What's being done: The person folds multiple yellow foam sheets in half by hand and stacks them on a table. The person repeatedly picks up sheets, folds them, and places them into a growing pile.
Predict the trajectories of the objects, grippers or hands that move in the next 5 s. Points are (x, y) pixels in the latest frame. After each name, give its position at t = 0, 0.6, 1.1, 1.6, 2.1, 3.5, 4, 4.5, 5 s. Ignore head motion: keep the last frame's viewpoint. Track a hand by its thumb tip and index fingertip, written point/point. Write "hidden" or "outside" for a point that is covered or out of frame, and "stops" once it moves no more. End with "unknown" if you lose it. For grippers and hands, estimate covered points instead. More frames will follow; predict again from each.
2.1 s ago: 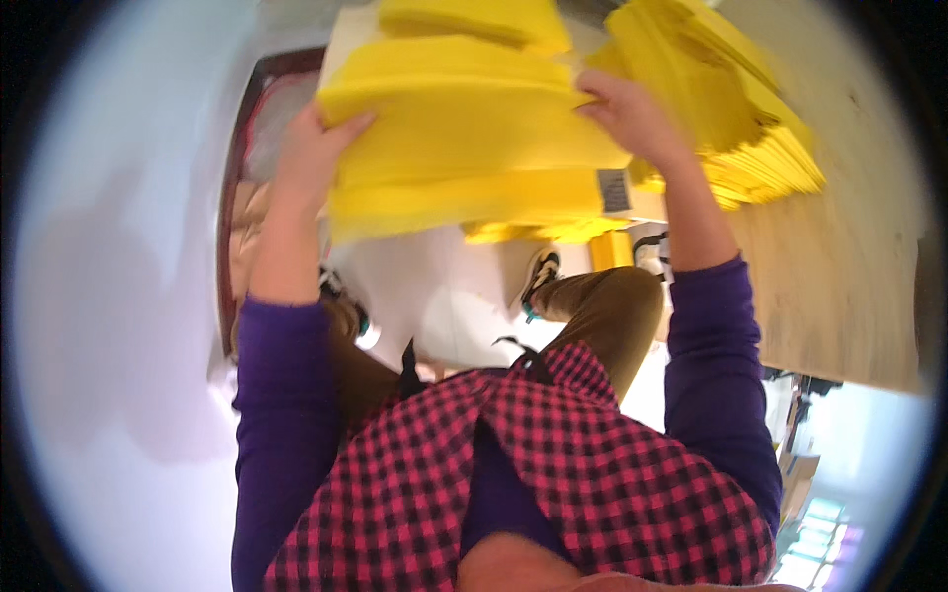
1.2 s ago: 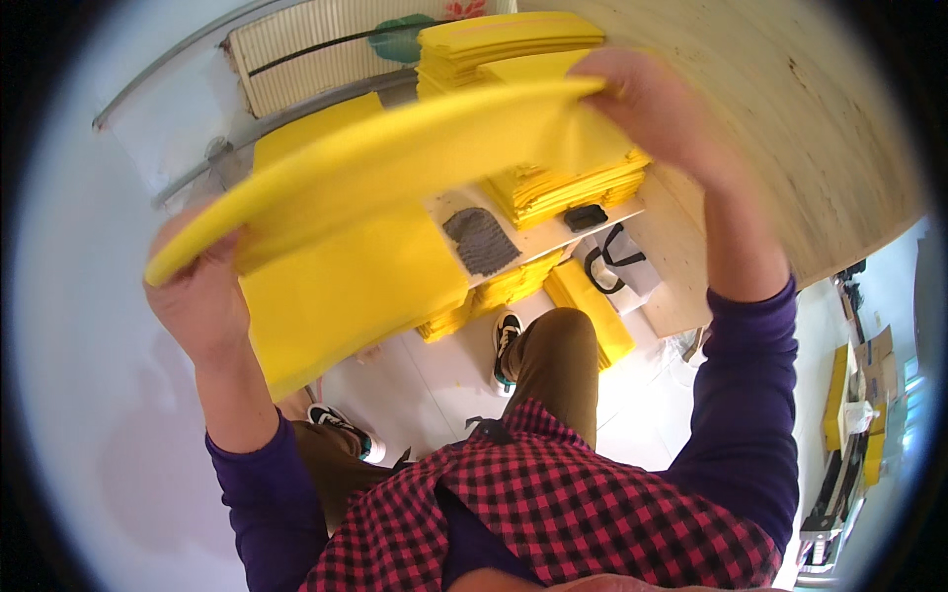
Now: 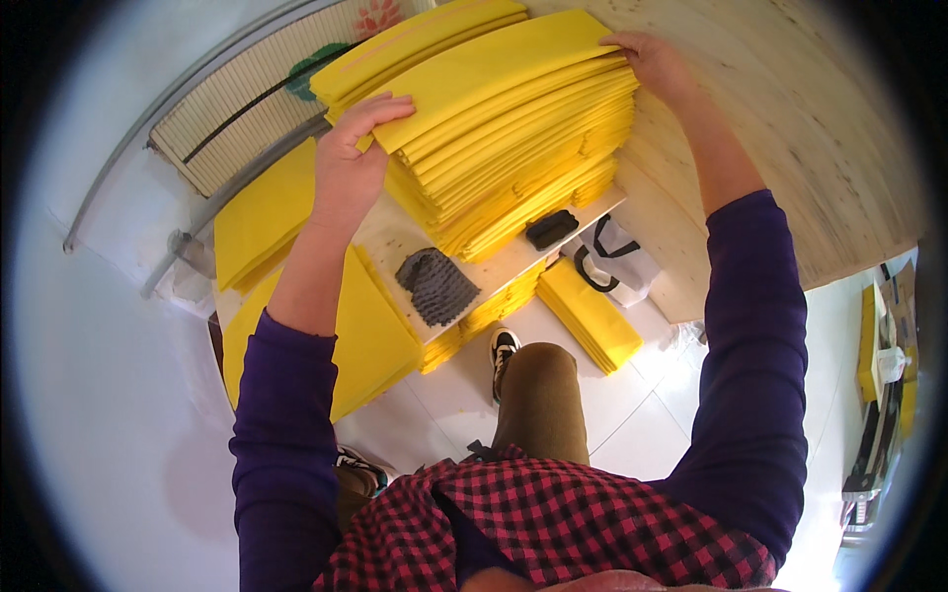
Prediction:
folded yellow foam sheet: (489, 67) (439, 100) stops
left hand: (382, 139)/(408, 110) (340, 110)/(361, 85) (364, 107)/(365, 84) (326, 181)/(333, 152) (348, 259)/(381, 233) (371, 204)/(423, 195) (368, 196)/(420, 186) (381, 200)/(429, 194) (375, 200)/(423, 195)
right hand: (626, 51)/(603, 38) (642, 87)/(646, 72) (600, 95)/(615, 85) (587, 149)/(564, 138) (515, 191)/(488, 186) (491, 168)/(471, 179) (489, 188)/(473, 195) (488, 179)/(471, 190) (472, 161)/(470, 172)

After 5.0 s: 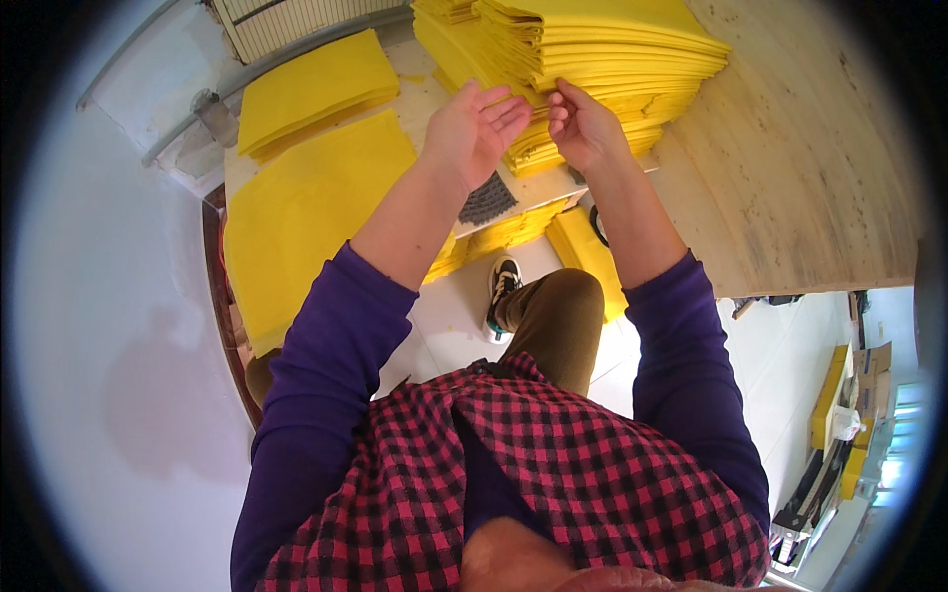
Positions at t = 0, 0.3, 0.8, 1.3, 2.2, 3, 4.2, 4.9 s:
bundle of folded yellow foam sheets: (607, 41) (607, 41) (607, 41) (607, 41) (617, 28) (610, 28) (653, 171) (647, 319)
left hand: (471, 78)/(507, 92) (472, 62)/(508, 76) (481, 53)/(511, 71) outside/(524, 29) (514, 2)/(504, 15) (496, 26)/(497, 33) (485, 70)/(487, 55) (621, 260)/(631, 232)
right hand: (563, 79)/(558, 88) (564, 74)/(558, 77) (562, 70)/(555, 69) (557, 77)/(547, 77) (641, 67)/(597, 72) (721, 57)/(682, 40) (809, 224)/(797, 182) (709, 386)/(691, 369)

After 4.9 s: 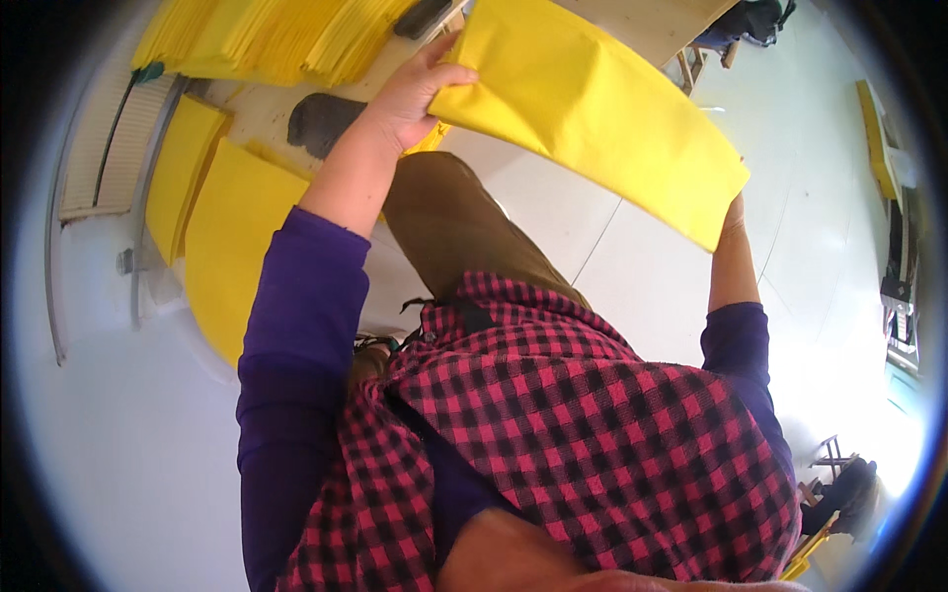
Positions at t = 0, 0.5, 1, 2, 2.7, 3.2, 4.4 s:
bundle of folded yellow foam sheets: (592, 115) (550, 149) (523, 172) (518, 161) (509, 171) (501, 164) (491, 176)
left hand: (475, 76)/(480, 39) (475, 115)/(479, 101) (453, 146)/(462, 140) (439, 127)/(449, 139) (461, 149)/(462, 174) (482, 156)/(483, 175) (456, 183)/(451, 200)
right hand: (737, 160)/(705, 147) (656, 188)/(626, 188) (622, 197)/(599, 198) (613, 187)/(592, 195) (606, 209)/(589, 216) (517, 161)/(536, 152) (506, 176)/(515, 164)

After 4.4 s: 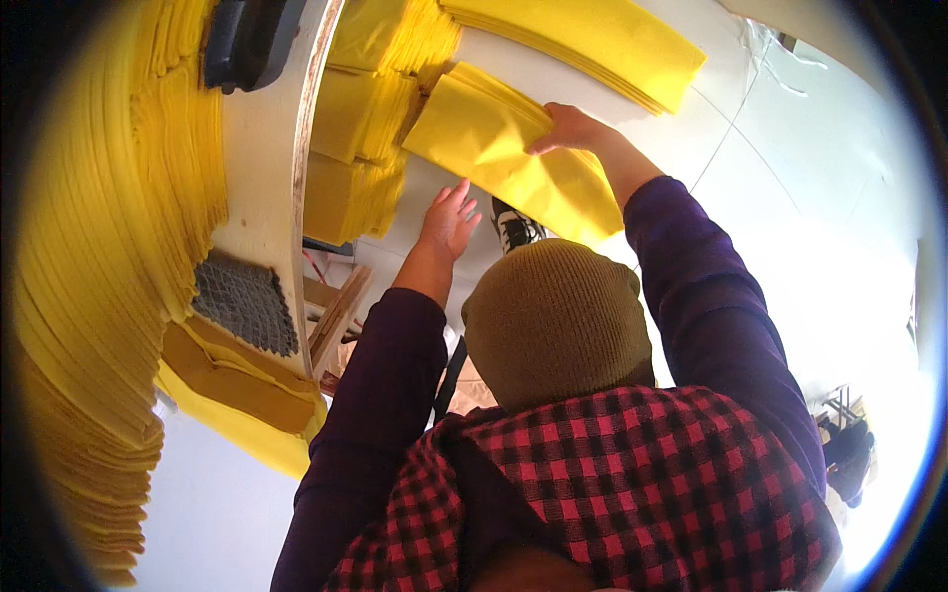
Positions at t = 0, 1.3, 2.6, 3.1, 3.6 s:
bundle of folded yellow foam sheets: (511, 154) (576, 122) (510, 490) (489, 574) outside
left hand: (461, 179)/(457, 183) (543, 230)/(504, 119) (450, 426)/(485, 374) (366, 572)/(376, 507) unknown
right hand: (533, 156)/(541, 119) (615, 177)/(623, 119) (608, 586)/outside outside outside

